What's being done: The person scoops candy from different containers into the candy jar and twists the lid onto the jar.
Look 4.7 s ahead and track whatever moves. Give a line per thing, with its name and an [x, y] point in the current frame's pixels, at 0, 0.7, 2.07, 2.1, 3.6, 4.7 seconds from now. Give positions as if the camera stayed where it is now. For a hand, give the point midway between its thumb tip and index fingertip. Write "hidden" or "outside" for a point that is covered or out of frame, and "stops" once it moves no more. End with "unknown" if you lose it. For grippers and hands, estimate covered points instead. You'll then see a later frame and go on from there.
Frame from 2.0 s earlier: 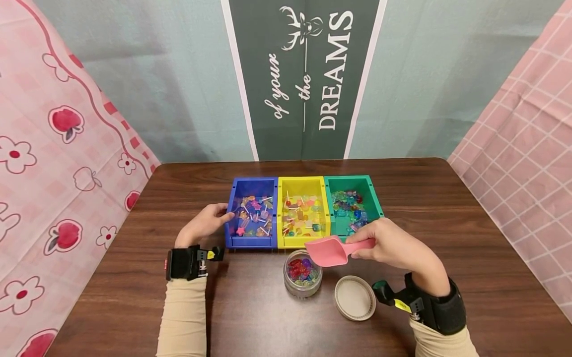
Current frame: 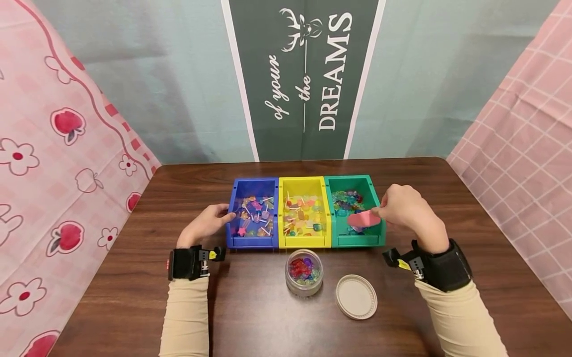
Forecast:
right hand: [388, 219] [385, 212] [378, 218] [378, 218] [376, 239] [377, 231]

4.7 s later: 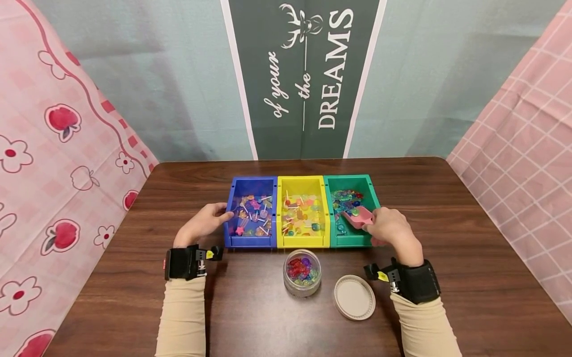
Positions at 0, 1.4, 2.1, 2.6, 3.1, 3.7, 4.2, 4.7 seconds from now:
pink plastic scoop: [360, 217] [350, 209] [350, 204] [356, 201] [358, 201] [357, 203] [351, 214] [340, 230]
right hand: [376, 231] [363, 226] [365, 217] [372, 214] [375, 215] [377, 219] [375, 231] [366, 244]

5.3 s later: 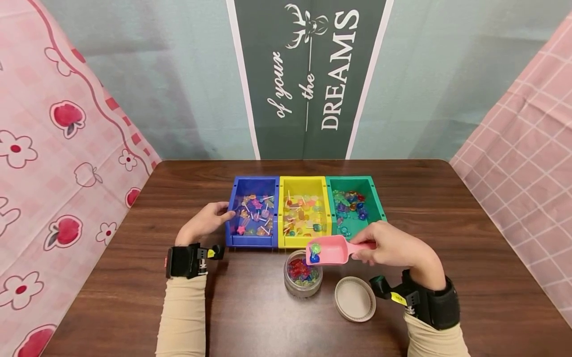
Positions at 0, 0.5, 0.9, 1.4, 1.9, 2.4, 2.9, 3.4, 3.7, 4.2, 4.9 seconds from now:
pink plastic scoop: [333, 250] [333, 256] [333, 256] [340, 252] [359, 245] [369, 226] [360, 229] [363, 227] [361, 226] [356, 228] [353, 228]
right hand: [358, 261] [357, 265] [355, 261] [362, 259] [384, 254] [393, 235] [385, 235] [386, 225] [380, 222] [374, 225] [373, 231]

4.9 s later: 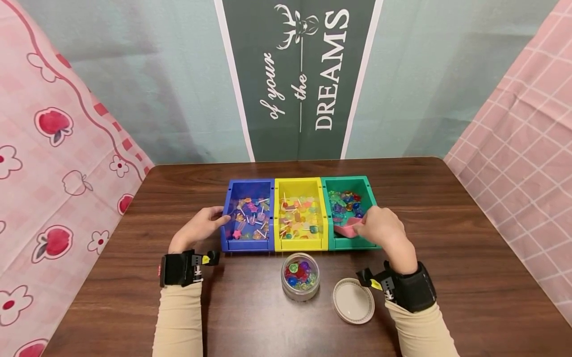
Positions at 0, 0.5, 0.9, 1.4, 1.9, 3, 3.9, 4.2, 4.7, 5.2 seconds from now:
pink plastic scoop: [349, 229] [349, 225] [350, 219] [349, 216] [349, 216] [355, 215] stops
right hand: [370, 232] [368, 234] [368, 234] [365, 233] [366, 235] [373, 231] [375, 229] [377, 227] [379, 228] [382, 231]

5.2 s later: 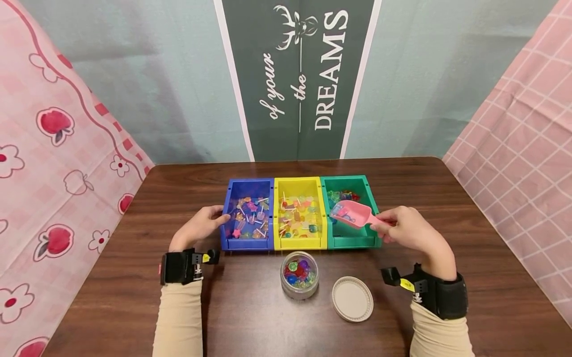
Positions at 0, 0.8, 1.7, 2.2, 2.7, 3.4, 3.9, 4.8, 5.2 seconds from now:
pink plastic scoop: [354, 214] [337, 246] [330, 257] [328, 257] [328, 255] [341, 249] [357, 233] [357, 222] [353, 222]
right hand: [380, 230] [364, 257] [353, 263] [349, 259] [348, 258] [364, 255] [382, 241] [376, 227] [372, 227]

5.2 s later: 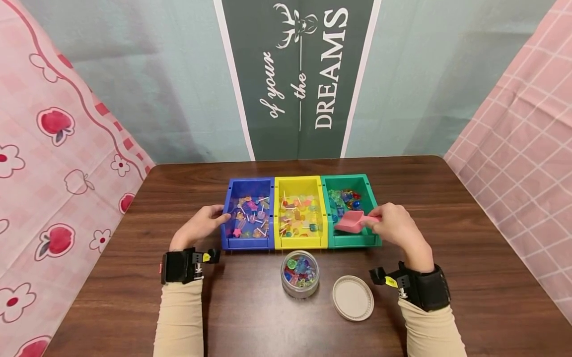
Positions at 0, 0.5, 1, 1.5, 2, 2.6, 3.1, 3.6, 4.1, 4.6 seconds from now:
pink plastic scoop: [353, 221] [349, 221] [345, 214] [342, 213] [344, 212] [347, 210] [350, 205] [355, 201] stops
right hand: [373, 226] [367, 226] [359, 228] [350, 229] [353, 225] [362, 226] [368, 217] [373, 216] [377, 212] [378, 212]

